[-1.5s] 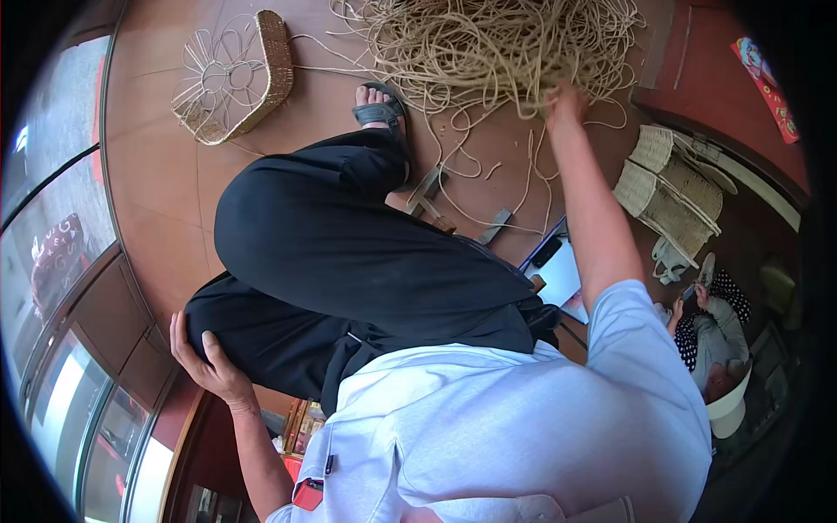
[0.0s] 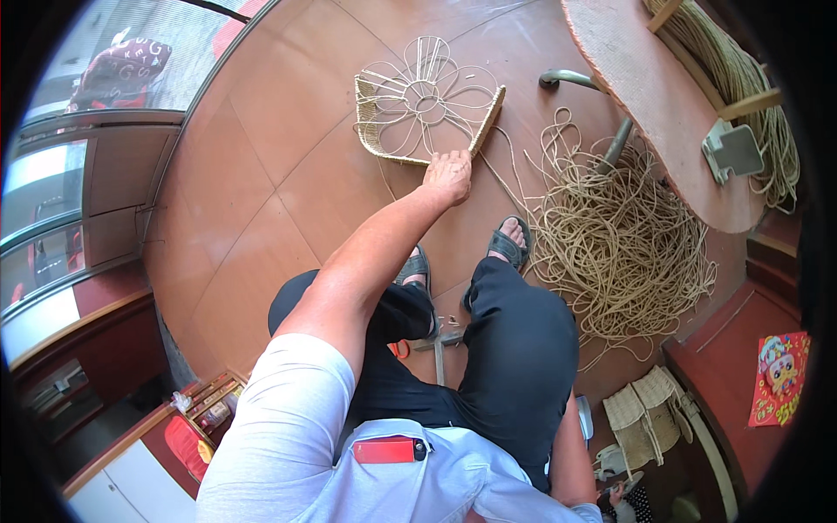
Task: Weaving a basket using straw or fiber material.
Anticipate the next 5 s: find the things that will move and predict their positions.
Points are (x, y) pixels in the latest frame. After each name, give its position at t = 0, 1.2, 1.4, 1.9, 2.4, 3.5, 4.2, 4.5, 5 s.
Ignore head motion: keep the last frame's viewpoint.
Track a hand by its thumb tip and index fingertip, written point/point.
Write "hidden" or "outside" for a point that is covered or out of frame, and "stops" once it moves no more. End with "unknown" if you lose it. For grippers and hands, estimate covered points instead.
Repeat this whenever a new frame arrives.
partly woven wire basket frame: (426, 105) (368, 228) (359, 306) (371, 318) (398, 302) (409, 277) (411, 271) (409, 282) (407, 287)
straw weaving strand: (504, 177) (504, 177) (504, 177) (504, 177) (504, 177) (455, 130) (449, 264) (424, 285) (429, 290)
left hand: (466, 183)/(458, 163) (304, 321)/(303, 313) (294, 354)/(299, 344) (310, 352)/(321, 350) (348, 384)/(353, 374) (418, 290)/(412, 283) (409, 416)/(407, 413) (374, 437)/(372, 434) (380, 448)/(377, 444)
right hand: (548, 333)/(546, 327) (602, 338)/(617, 313) (476, 361)/(475, 343) (437, 329)/(435, 328) (433, 306)/(450, 314) (450, 284)/(457, 282) (445, 266)/(450, 256) (435, 281)/(440, 273) (437, 288)/(427, 280)

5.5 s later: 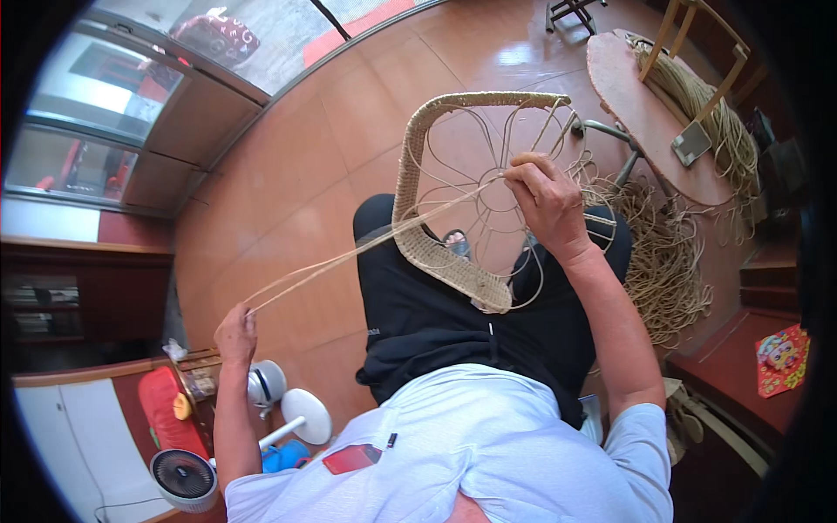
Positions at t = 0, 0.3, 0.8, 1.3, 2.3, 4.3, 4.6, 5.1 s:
straw weaving strand: (366, 246) (344, 296) (406, 274) (491, 175) (424, 206) (505, 159) stops
left hand: (252, 314)/(248, 313) (186, 362)/(183, 357) (483, 174)/(483, 155) (497, 178)/(491, 181) (357, 237)/(360, 219) (510, 146)/(508, 141) (519, 144)/(514, 140) (515, 137)/(511, 133)

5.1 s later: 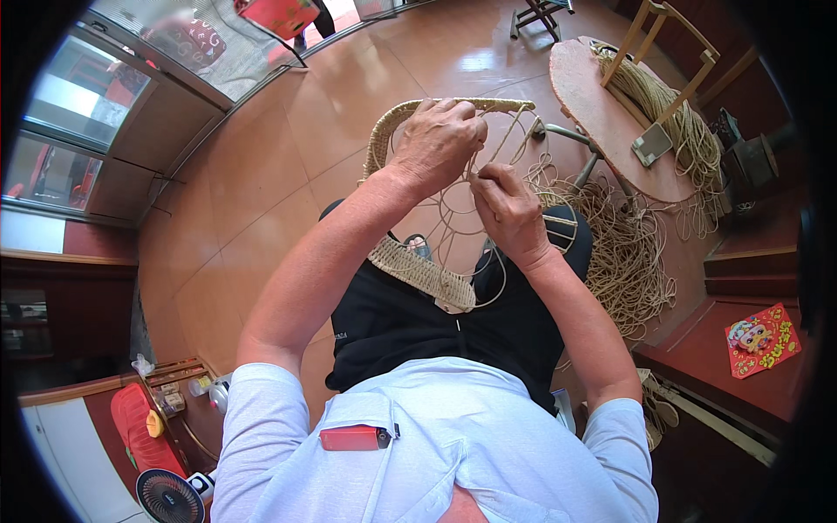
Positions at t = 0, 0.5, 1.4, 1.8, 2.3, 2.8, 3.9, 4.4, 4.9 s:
straw weaving strand: (471, 165) (469, 160) (416, 139) (439, 159) (454, 182) (452, 147) (459, 171) (475, 179) (402, 168)
left hand: (478, 142)/(474, 138) (474, 134)/(471, 131) (472, 149)/(463, 95) (444, 174)/(432, 146) (452, 193)/(439, 169) (449, 127)/(441, 109) (455, 167)/(447, 163) (475, 172)/(458, 156) (453, 169)/(446, 169)

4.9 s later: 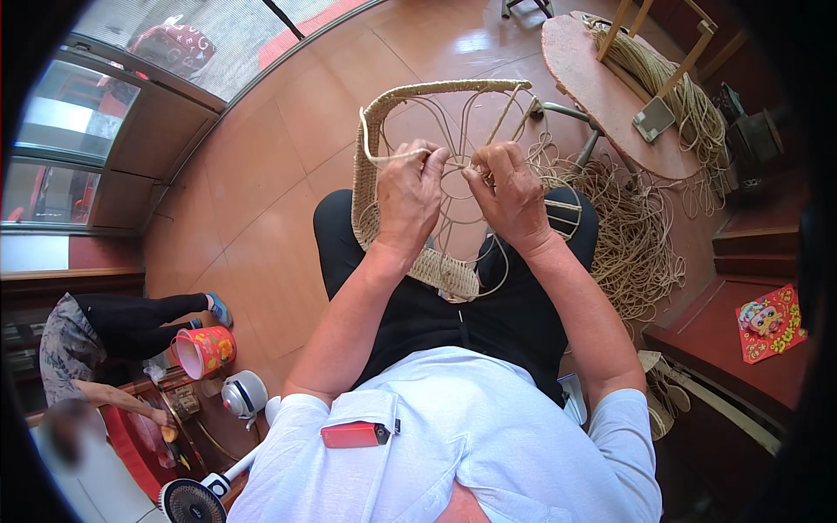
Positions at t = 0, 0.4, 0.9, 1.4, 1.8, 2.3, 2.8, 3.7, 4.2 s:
straw weaving strand: (392, 157) (389, 214) (378, 185) (396, 233) (361, 200) (300, 277) (450, 163) (456, 153) (450, 139)
left hand: (445, 155)/(439, 155) (449, 184)/(453, 179) (426, 182)/(432, 175) (442, 229)/(448, 217) (263, 200)/(288, 205) (209, 250)/(199, 247) (436, 171)/(437, 156) (454, 151)/(455, 128) (446, 144)/(450, 125)

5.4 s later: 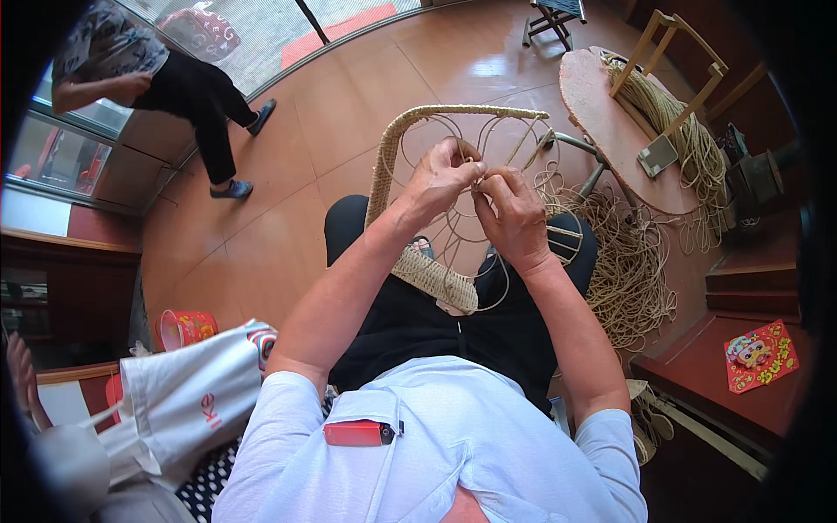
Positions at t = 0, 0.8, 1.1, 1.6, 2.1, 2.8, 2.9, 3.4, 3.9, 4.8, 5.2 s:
straw weaving strand: (473, 167) (467, 164) (387, 240) (268, 253) (381, 275) (474, 180) (475, 180) (356, 110) (307, 200) (467, 181) (440, 179)
left hand: (482, 166)/(479, 160) (464, 175)/(462, 183) (253, 236)/(288, 238) (64, 312)/(71, 305) (393, 233)/(391, 219) (472, 173)/(468, 166) (468, 169)/(464, 158) (258, 56)/(275, 41) (123, 191)/(116, 184) (470, 180)/(471, 171) (426, 154)/(427, 130)
right hand: (483, 192)/(487, 188) (483, 188)/(490, 183) (485, 186)/(483, 177) (480, 190)/(478, 185) (482, 190)/(487, 187) (482, 190)/(485, 179) (481, 191)/(483, 176) (484, 192)/(478, 183) (479, 194)/(475, 188) (476, 193)/(478, 175) (473, 193)/(472, 178)

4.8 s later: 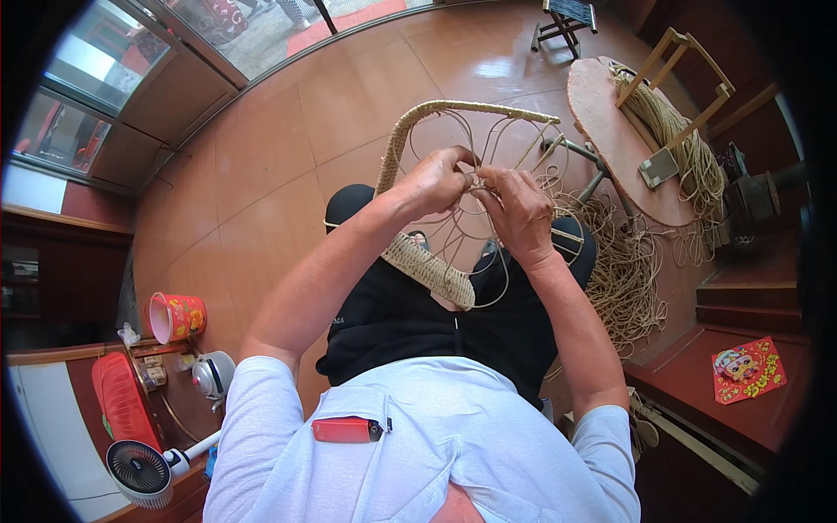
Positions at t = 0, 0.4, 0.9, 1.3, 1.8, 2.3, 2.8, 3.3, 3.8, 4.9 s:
straw weaving strand: (471, 178) (448, 173) (252, 163) (434, 194) (471, 181) (435, 184) (257, 190) (379, 265) (471, 180) (264, 132)
left hand: (474, 177)/(475, 169) (437, 147)/(438, 124) (62, 153)/(64, 144) (403, 190)/(412, 169) (467, 178)/(470, 167) (410, 162)/(418, 124) (82, 161)/(81, 152) (447, 182)/(448, 165) (464, 181)/(469, 177) (75, 101)/(79, 95)
right hand: (479, 190)/(484, 172) (476, 190)/(477, 175) (468, 194)/(467, 188) (468, 193)/(471, 189) (477, 190)/(480, 177) (479, 193)/(471, 183) (472, 195)/(468, 189) (470, 192)/(473, 186) (477, 191)/(480, 176) (467, 194)/(467, 187)

